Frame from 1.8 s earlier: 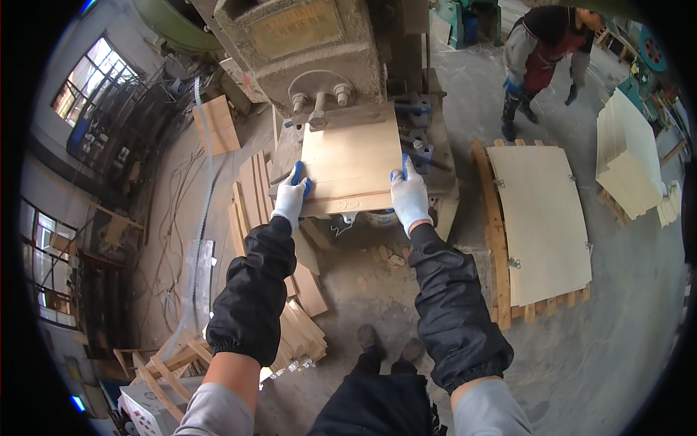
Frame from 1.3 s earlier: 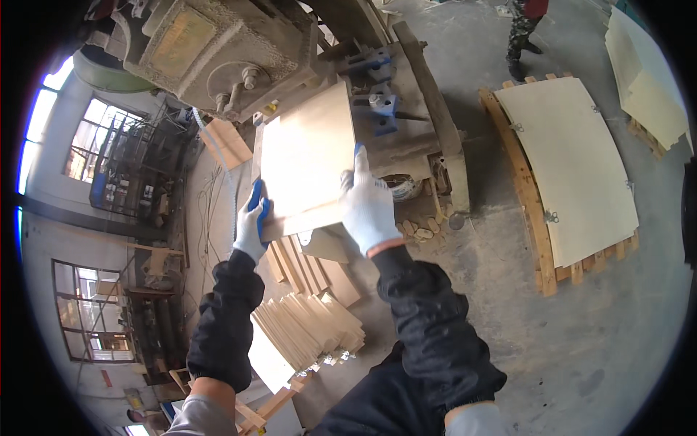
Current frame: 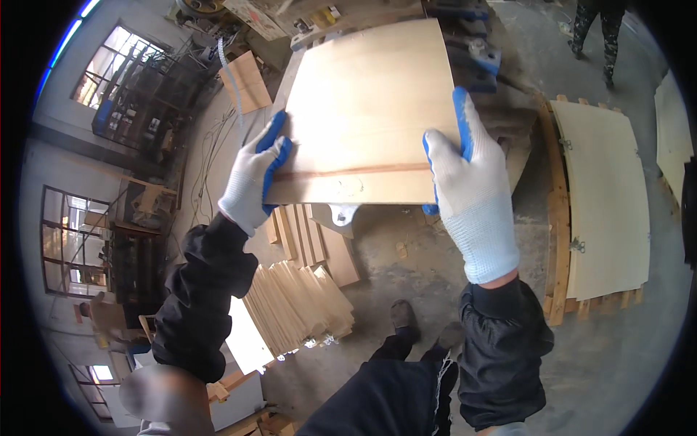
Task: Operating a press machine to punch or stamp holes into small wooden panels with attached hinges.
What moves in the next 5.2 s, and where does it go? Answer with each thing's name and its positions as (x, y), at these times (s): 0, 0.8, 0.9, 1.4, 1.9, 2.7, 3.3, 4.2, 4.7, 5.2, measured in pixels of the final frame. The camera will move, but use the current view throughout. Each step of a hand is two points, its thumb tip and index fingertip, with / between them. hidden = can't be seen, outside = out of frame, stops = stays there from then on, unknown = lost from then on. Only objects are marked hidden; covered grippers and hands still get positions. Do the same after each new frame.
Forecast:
small plywood panel with brown stripe and metal hinges: (365, 118) (372, 105) (370, 113) (371, 116) (382, 110) (371, 101) (385, 80) (376, 72) (372, 70) (379, 70)
left hand: (286, 137)/(285, 121) (305, 147)/(298, 122) (307, 150)/(299, 123) (312, 153)/(303, 129) (316, 147)/(304, 126) (314, 140)/(304, 122) (318, 117)/(311, 105) (309, 99)/(302, 87) (320, 96)/(312, 86) (323, 93)/(313, 82)
right hand: (436, 135)/(459, 102) (444, 146)/(474, 109) (452, 151)/(480, 114) (460, 151)/(484, 113) (461, 144)/(484, 111) (452, 128)/(475, 92) (447, 107)/(471, 83) (433, 80)/(458, 59) (441, 78)/(462, 57) (443, 79)/(463, 58)

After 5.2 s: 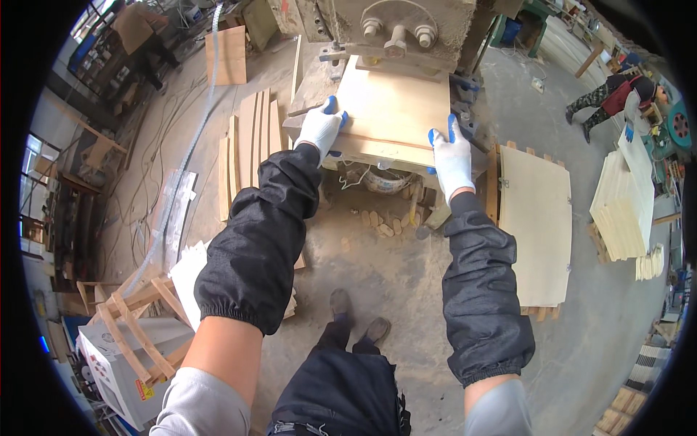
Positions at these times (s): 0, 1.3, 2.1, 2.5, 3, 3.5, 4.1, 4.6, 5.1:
small plywood panel with brown stripe and metal hinges: (393, 109) (403, 114) (411, 127) (405, 123) (408, 128) (382, 211) (396, 265) (423, 257) (439, 265)
left hand: (347, 112)/(336, 97) (347, 114)/(336, 98) (352, 121)/(339, 104) (352, 120)/(339, 104) (351, 120)/(338, 103) (338, 285)/(337, 243) (339, 371)/(327, 335) (366, 381)/(373, 374) (388, 384)/(395, 366)
right hand: (435, 131)/(451, 117) (435, 131)/(439, 138) (439, 138)/(442, 142) (437, 137)/(440, 142) (437, 137)/(441, 142) (425, 276)/(446, 253) (468, 360)/(461, 346) (517, 413)/(554, 398) outside

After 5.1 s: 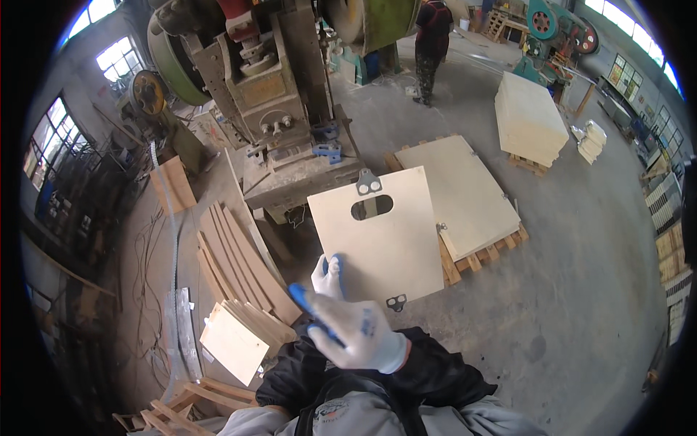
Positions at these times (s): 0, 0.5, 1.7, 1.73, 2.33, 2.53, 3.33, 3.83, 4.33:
small plywood panel with brown stripe and metal hinges: (378, 240) (369, 271) (446, 327) (448, 327) (466, 306) (455, 311) stops
left hand: (335, 257)/(341, 256) (340, 266)/(347, 268) (353, 337)/(352, 338) (347, 341)/(347, 342) (320, 371)/(317, 372) (282, 383)/(280, 386) (246, 367)/(241, 375) (250, 374)/(250, 375) (243, 378)/(242, 376)
right hand: (324, 327)/(313, 291) (431, 293)/(434, 293) (495, 329)/(494, 330) (499, 329)/(498, 331) (448, 338)/(453, 329) (405, 329)/(407, 317) (263, 338)/(275, 319) (266, 354)/(276, 331) (265, 351)/(280, 344)

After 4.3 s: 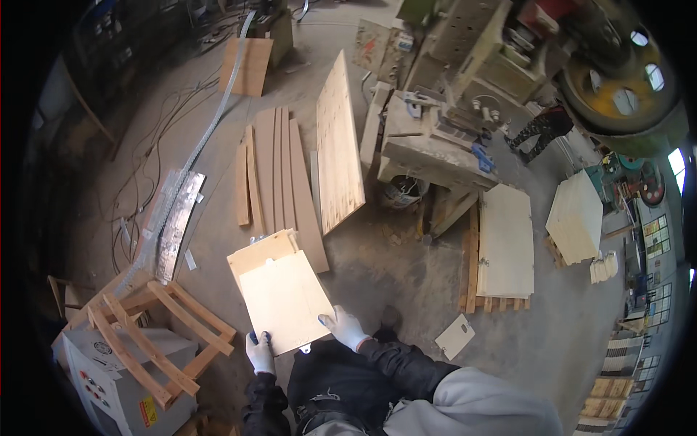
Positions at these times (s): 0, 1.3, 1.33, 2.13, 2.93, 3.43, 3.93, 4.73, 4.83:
small pale plywood panel with metal hinges: (285, 302) (461, 170) (461, 170) (461, 156) (455, 152) (456, 152) (454, 147) stops
left hand: (267, 332)/(263, 328) (435, 163)/(420, 150) (435, 163)/(420, 150) (427, 157)/(416, 146) (414, 145)/(408, 134) (413, 146)/(406, 136) (416, 143)/(408, 134) (426, 143)/(415, 131) (426, 145)/(415, 133)
right hand: (323, 316)/(336, 311) (483, 184)/(487, 176) (483, 184)/(487, 176) (475, 174)/(481, 167) (471, 167)/(476, 160) (471, 168)/(476, 161) (470, 163)/(473, 156) stops

